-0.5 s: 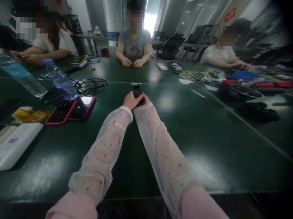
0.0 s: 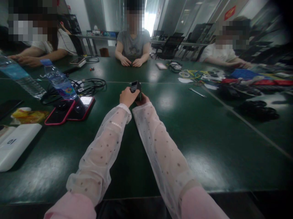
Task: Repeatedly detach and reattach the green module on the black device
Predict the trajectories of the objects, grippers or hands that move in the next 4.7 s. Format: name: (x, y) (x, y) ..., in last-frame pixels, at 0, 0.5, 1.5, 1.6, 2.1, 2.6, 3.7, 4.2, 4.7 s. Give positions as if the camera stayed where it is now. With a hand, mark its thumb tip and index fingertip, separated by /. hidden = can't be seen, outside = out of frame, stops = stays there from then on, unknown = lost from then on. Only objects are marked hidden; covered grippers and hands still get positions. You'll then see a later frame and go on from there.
black plastic device case: (136, 89) (134, 83) (120, 92) (120, 92) (119, 92) (118, 93) (120, 94) (120, 94) (117, 96)
green circuit board module: hidden (138, 96) (138, 94) (138, 94) (138, 94) (138, 93) (124, 86) (122, 88) (116, 92)
left hand: (139, 90)/(134, 91) (133, 84)/(131, 82) (110, 89)/(123, 89) (111, 89)/(124, 89) (108, 88)/(124, 89) (107, 91)/(120, 89) (110, 90)/(125, 89) (111, 90)/(125, 89) (110, 94)/(122, 91)

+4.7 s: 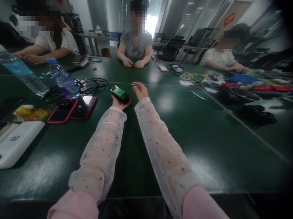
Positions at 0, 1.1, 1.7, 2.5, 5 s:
black plastic device case: (120, 96) (122, 96) (125, 96) (134, 97) (123, 95)
green circuit board module: (119, 92) (122, 92) (126, 93) hidden (143, 95)
left hand: (112, 94)/(124, 92) (118, 92)/(128, 92) (118, 90)/(128, 92) (134, 93)/(134, 96) (118, 90)/(126, 91)
right hand: (135, 86)/(135, 82) (141, 94)/(140, 92) (147, 95)/(146, 92) (142, 93)/(139, 92) (146, 95)/(142, 92)

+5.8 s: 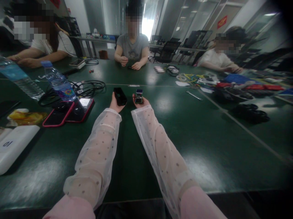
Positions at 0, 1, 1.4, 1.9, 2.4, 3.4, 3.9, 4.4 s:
black plastic device case: (120, 97) (126, 97) (128, 97) (119, 97) (119, 97) (122, 96) stops
green circuit board module: (139, 97) (138, 97) (138, 97) (138, 97) (137, 96) (130, 89) (127, 91) (125, 91)
left hand: (114, 92)/(122, 93) (121, 90)/(127, 94) (125, 90)/(128, 94) (114, 92)/(121, 93) (114, 92)/(121, 93) (118, 89)/(126, 91) (120, 89)/(128, 91) unknown
right hand: (140, 96)/(137, 94) (140, 95)/(137, 93) (139, 95)/(136, 93) (139, 96)/(136, 93) (139, 96)/(135, 93) (131, 88)/(134, 84) (126, 91)/(129, 85) (125, 87)/(129, 85)

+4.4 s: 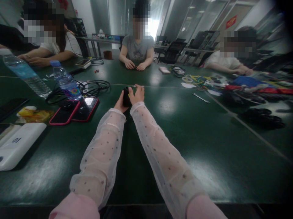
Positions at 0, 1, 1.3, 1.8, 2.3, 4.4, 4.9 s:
black plastic device case: (127, 96) (125, 94) (126, 97) (127, 98) (129, 98) (141, 97) (141, 95)
green circuit board module: (130, 91) (125, 93) (126, 94) (127, 95) (130, 96) hidden (144, 102)
right hand: (130, 87)/(134, 85) (145, 96)/(143, 96) (145, 96)/(142, 95) (145, 96)/(143, 95) (145, 96)/(142, 94) (145, 96)/(140, 97) (146, 94)/(142, 94)

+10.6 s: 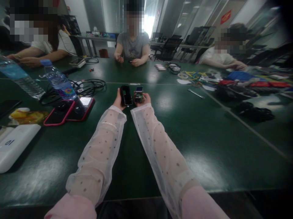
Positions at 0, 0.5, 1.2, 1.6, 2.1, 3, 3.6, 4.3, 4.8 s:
black plastic device case: (126, 96) (126, 96) (126, 96) (125, 96) (123, 96) (122, 97) (121, 97) (131, 97) (133, 95)
green circuit board module: (139, 95) (138, 95) (138, 94) (139, 95) (130, 89) (122, 94) (122, 94) hidden hidden
left hand: (118, 88)/(131, 92) (118, 88)/(130, 92) (117, 88)/(129, 92) (117, 89)/(129, 93) (116, 89)/(128, 91) (114, 92)/(125, 93) (113, 92)/(123, 92) (129, 92)/(131, 94) (137, 93)/(130, 94)
right hand: (142, 93)/(139, 91) (141, 93)/(138, 91) (141, 92)/(138, 90) (141, 94)/(138, 91) (133, 83)/(134, 78) (131, 86)/(132, 84) (143, 95)/(142, 93) (140, 91)/(136, 92) (137, 92)/(133, 93)

